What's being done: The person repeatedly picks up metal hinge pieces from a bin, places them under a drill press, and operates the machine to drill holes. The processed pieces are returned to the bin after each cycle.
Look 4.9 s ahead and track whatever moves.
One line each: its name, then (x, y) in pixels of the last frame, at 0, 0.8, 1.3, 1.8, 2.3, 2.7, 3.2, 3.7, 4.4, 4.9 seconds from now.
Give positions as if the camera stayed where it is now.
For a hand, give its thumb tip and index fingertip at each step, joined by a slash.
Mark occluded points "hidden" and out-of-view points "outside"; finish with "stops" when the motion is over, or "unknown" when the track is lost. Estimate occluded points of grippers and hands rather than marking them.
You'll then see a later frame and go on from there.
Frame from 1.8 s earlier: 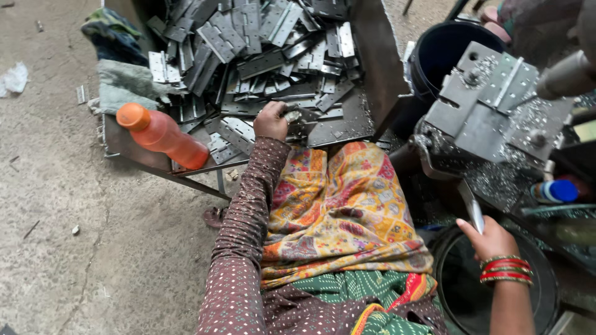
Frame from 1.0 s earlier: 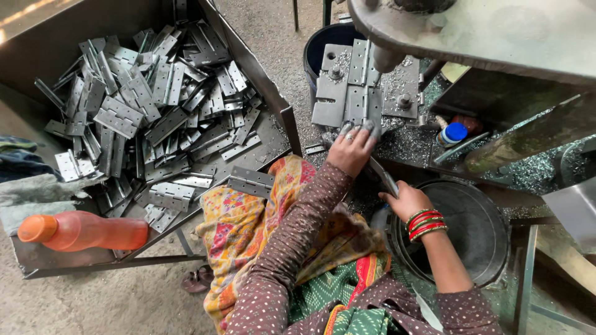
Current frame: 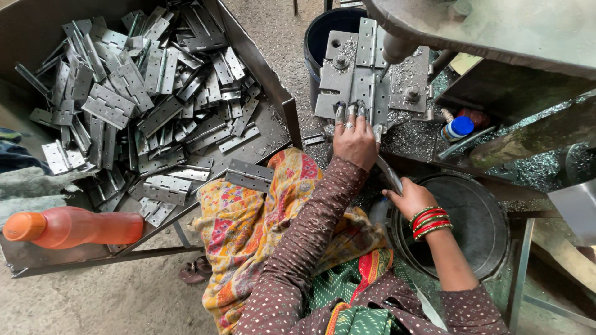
steel hinge: (371, 93) (371, 93) (369, 90) (370, 79) (374, 65) (374, 55) (370, 103) (375, 98) (370, 100) (368, 94)
metal drill press lever: (388, 173) (389, 170) (389, 170) (385, 180) (385, 183) (382, 186) (387, 171) (385, 172) (386, 171) (384, 180)
left hand: (370, 132)/(363, 123) (372, 133)/(363, 124) (361, 115)/(359, 110) (362, 110)/(360, 105) (365, 104)/(364, 99) (362, 88)/(363, 88) (364, 136)/(363, 127) (372, 112)/(360, 105) (377, 122)/(360, 110) (366, 116)/(360, 100)
right hand: (384, 192)/(402, 192) (385, 191)/(404, 190) (385, 192)/(404, 189) (380, 197)/(397, 194) (378, 198)/(395, 197) (378, 199)/(391, 199) (383, 189)/(402, 190) (382, 190)/(399, 190) (384, 190)/(401, 191) (381, 199)/(397, 199)

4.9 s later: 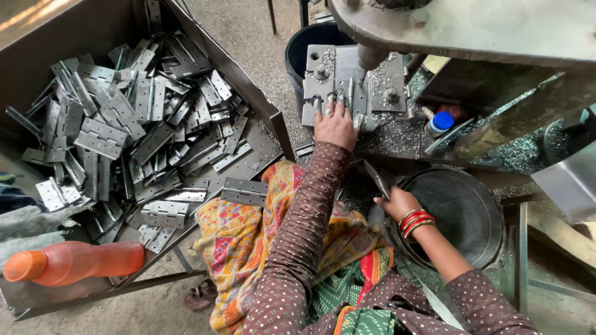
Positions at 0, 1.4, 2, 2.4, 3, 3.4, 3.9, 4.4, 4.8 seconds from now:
steel hinge: (350, 100) (352, 77) (350, 65) (350, 64) (350, 64) (350, 64) (350, 64) (349, 54) (350, 47)
steel hinge: (245, 192) (245, 192) (245, 192) (245, 192) (248, 189) (292, 106) (352, 105) (352, 100) (351, 89)
left hand: (352, 121)/(344, 107) (356, 111)/(348, 100) (344, 101)/(345, 95) (323, 133)/(320, 120) (243, 180)/(245, 175) (280, 116)/(274, 108) (363, 126)/(348, 120) (358, 125)/(346, 119) (348, 110)/(347, 100)
right hand: (376, 200)/(392, 198) (379, 194)/(395, 192) (376, 195)/(393, 189) (376, 196)/(389, 193) (383, 194)/(396, 197) (379, 195)/(392, 196) (379, 188)/(396, 186) (373, 198)/(386, 193) (377, 197)/(389, 195)

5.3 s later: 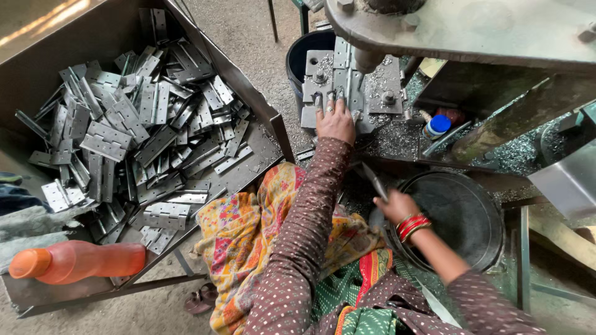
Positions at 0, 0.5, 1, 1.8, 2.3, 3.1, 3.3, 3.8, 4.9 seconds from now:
steel hinge: (349, 91) (350, 81) (349, 76) (354, 119) (336, 101) (351, 105) (350, 105) (348, 92) (350, 79)
left hand: (344, 115)/(343, 104) (349, 113)/(345, 107) (347, 111)/(345, 106) (351, 147)/(350, 135) (351, 121)/(353, 109) (355, 126)/(344, 114) (352, 126)/(343, 116) (345, 115)/(342, 106) (350, 111)/(348, 103)

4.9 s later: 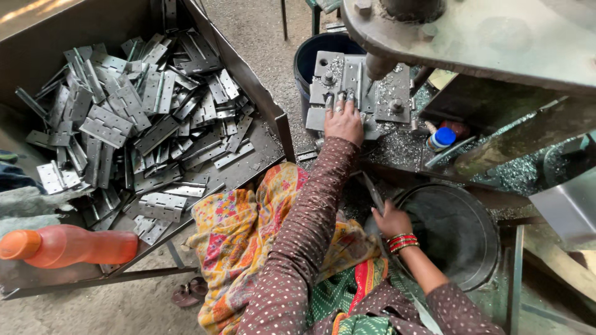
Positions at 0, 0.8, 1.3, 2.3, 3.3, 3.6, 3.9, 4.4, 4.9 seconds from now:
steel hinge: (359, 84) (359, 74) (358, 73) (358, 73) (358, 73) (358, 73) (358, 67) (359, 64) (359, 56)
steel hinge: hidden hidden hidden (211, 115) (356, 124) (355, 113) (357, 111) (357, 108) (356, 94)
metal drill press lever: (373, 193) (378, 189) (383, 189) (406, 185) (378, 183) (378, 184) (379, 183) (377, 190) (375, 192)
left hand: (355, 116)/(354, 108) (352, 106)/(351, 102) (342, 123)/(344, 103) (223, 122)/(216, 114) (347, 165)/(325, 145) (351, 141)/(349, 128) (352, 143)/(348, 134) (349, 134)/(347, 127) (350, 122)/(347, 116)
right hand: (370, 207)/(385, 203) (376, 207)/(391, 203) (376, 207)/(388, 200) (402, 205)/(415, 208) (375, 200)/(391, 202) (376, 201)/(392, 202) (378, 202)/(394, 202) (375, 206)/(391, 202) (371, 207)/(384, 204)

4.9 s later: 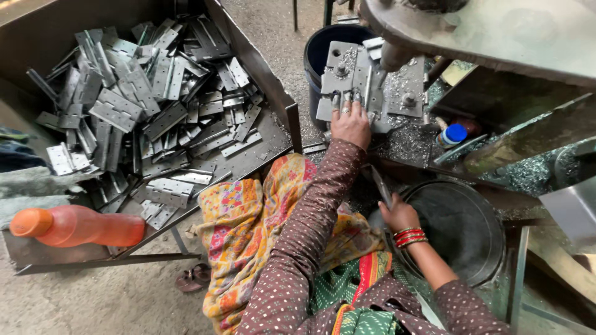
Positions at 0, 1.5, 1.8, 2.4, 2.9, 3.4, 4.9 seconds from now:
steel hinge: (368, 87) (373, 66) (371, 67) (377, 117) (356, 110) (370, 110) (373, 75)
left hand: (360, 114)/(358, 108) (365, 96)/(363, 92) (359, 99)/(361, 93) (372, 128)/(370, 124) (357, 129)/(338, 111) (363, 136)/(358, 124) (366, 107)/(365, 103)

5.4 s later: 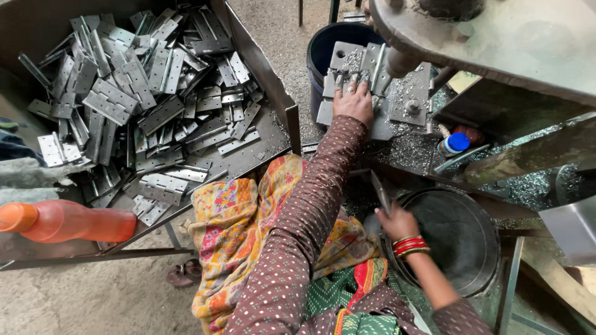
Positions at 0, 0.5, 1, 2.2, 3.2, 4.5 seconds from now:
steel hinge: (376, 69) (375, 69) (375, 69) (375, 69) (377, 49) hidden
steel hinge: (166, 70) (166, 70) (165, 71) (371, 113) (371, 93) (375, 79)
metal drill press lever: (381, 193) (398, 184) (420, 193) (384, 183) (385, 181) (378, 192)
left hand: (369, 101)/(367, 95) (293, 128)/(284, 116) (190, 100)/(184, 61) (377, 146)/(382, 127) (365, 117)/(361, 109) (376, 113)/(365, 105)
right hand: (377, 207)/(393, 210) (394, 203)/(411, 213) (416, 212)/(427, 216) (381, 200)/(397, 201) (381, 202)/(399, 204) (373, 206)/(389, 205)

